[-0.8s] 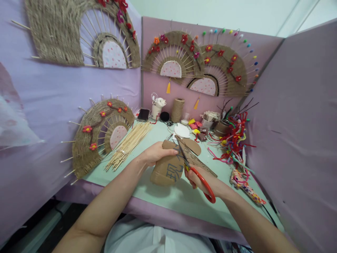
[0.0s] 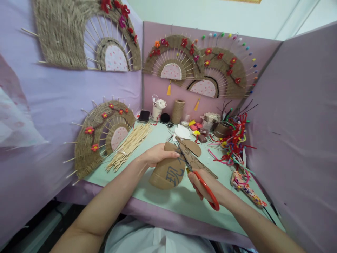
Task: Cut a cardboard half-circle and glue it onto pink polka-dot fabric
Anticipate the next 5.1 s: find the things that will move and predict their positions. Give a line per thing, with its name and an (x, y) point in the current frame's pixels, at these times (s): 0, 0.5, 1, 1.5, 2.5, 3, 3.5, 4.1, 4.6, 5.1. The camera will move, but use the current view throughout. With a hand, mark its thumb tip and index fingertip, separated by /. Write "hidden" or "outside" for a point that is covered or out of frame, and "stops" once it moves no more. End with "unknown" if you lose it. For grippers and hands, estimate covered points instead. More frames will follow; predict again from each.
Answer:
cardboard half-circle with printed characters: (168, 171) (168, 172) (168, 170) (167, 171) (170, 175) stops
left hand: (182, 156)/(181, 155) (182, 158)/(181, 157) (181, 153)/(179, 156) (182, 154)/(180, 156) (185, 160)/(184, 161) (186, 160)/(183, 162) (185, 159)/(182, 162) (188, 160)/(184, 165) stops
right hand: (185, 172)/(195, 187) (187, 173)/(197, 184) (188, 172)/(197, 183) (195, 174)/(194, 188) (189, 179)/(198, 187) (190, 175)/(199, 190) (190, 175)/(202, 185) (197, 179)/(198, 188) (191, 177)/(203, 191) (192, 176)/(202, 187)

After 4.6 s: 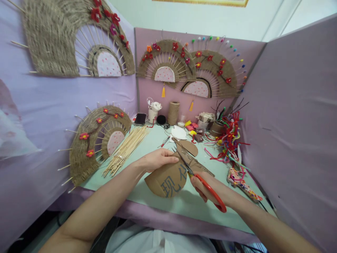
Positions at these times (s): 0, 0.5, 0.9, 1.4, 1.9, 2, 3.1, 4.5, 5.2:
red and yellow handled scissors: (193, 174) (193, 173) (194, 167) (193, 159) (186, 144) (195, 145) (190, 147) (174, 154) (174, 154)
cardboard half-circle with printed characters: (167, 179) (167, 177) (168, 171) (165, 168) (165, 145) (176, 132) (166, 133) (156, 128) (157, 129)
left hand: (182, 159)/(180, 165) (184, 159)/(181, 165) (184, 153)/(181, 158) (179, 152)/(179, 157) (165, 132)/(164, 129) (159, 128)/(154, 121) (173, 143)/(172, 141) (163, 136)/(163, 134) (164, 137)/(164, 136)
right hand: (187, 177)/(199, 190) (188, 176)/(198, 186) (187, 167)/(197, 178) (189, 156)/(195, 172) (173, 142)/(182, 143) (181, 138)/(188, 141) (178, 141)/(184, 145) (167, 152)/(170, 161) (168, 149)/(171, 161)

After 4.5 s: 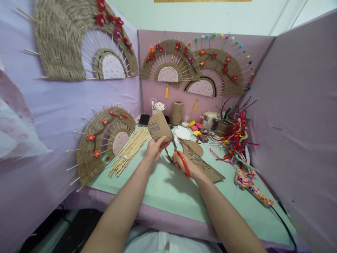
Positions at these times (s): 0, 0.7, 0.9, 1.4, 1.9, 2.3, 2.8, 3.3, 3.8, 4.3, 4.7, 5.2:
red and yellow handled scissors: (178, 155) (179, 155) (179, 155) (180, 154) (179, 154) (177, 156) (178, 158) (179, 158) (179, 159) (178, 158) (176, 160) (176, 162)
cardboard half-circle with printed characters: (160, 128) (161, 129) (160, 129) (160, 129) (159, 128) (159, 131) (163, 134) (163, 135) (163, 135) (163, 135) (159, 137) (161, 140)
left hand: (167, 136)/(166, 134) (168, 137)/(168, 136) (169, 138)/(168, 137) (168, 138)/(168, 137) (166, 135)/(165, 135) (164, 135)/(161, 133) (168, 139)/(166, 135) (169, 139)/(167, 137) (168, 139)/(167, 136) (168, 139)/(166, 136) (158, 133)/(158, 132) (162, 137)/(161, 136)
right hand: (171, 152)/(175, 162) (172, 150)/(175, 162) (172, 149)/(177, 161) (172, 150)/(178, 162) (172, 150)/(180, 162) (171, 152)/(176, 164) (171, 154)/(177, 169) (170, 155)/(175, 170) (171, 153)/(174, 169) (172, 152)/(175, 167) (167, 156)/(174, 168) (168, 160)/(175, 173)

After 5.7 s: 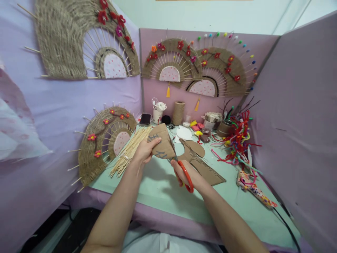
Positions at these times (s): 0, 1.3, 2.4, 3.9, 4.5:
cardboard half-circle with printed characters: (162, 142) (160, 143) (163, 148) (160, 152) (161, 155)
left hand: (163, 138)/(161, 136) (160, 140)/(159, 139) (164, 145)/(164, 145) (165, 142)/(163, 141) (167, 146)/(164, 143)
right hand: (170, 161)/(177, 176) (170, 174)/(169, 170) (172, 160)/(173, 176) (169, 164)/(174, 178) (174, 164)/(175, 181)

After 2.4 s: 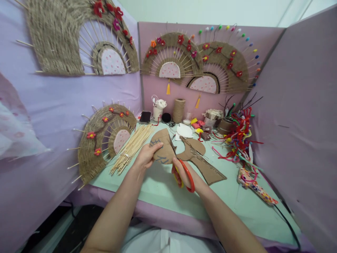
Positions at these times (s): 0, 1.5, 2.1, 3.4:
cardboard half-circle with printed characters: (163, 146) (160, 150) (162, 153) (162, 152)

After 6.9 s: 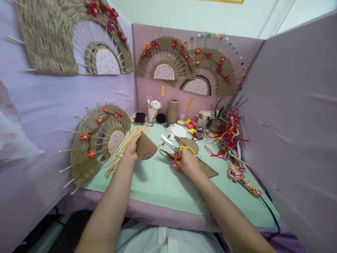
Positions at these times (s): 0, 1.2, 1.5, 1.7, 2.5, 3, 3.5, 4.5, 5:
red and yellow handled scissors: (177, 150) (233, 176) (256, 186) (201, 154) (203, 146) (209, 151) stops
cardboard half-circle with printed characters: (146, 147) (148, 149) (151, 151) (151, 149) (155, 152) (157, 154) (159, 158) hidden hidden
plain cardboard half-circle: (191, 145) (191, 145) (191, 145) (191, 145) (191, 145) (188, 144) (162, 150) (174, 150) (174, 150)
left hand: (143, 132)/(143, 137) (143, 134)/(144, 137) (145, 134)/(145, 137) (143, 134)/(145, 136) (145, 142)/(149, 140) (147, 142)/(152, 141) (153, 145)/(159, 144) (174, 155)/(174, 148) (172, 153)/(170, 149)

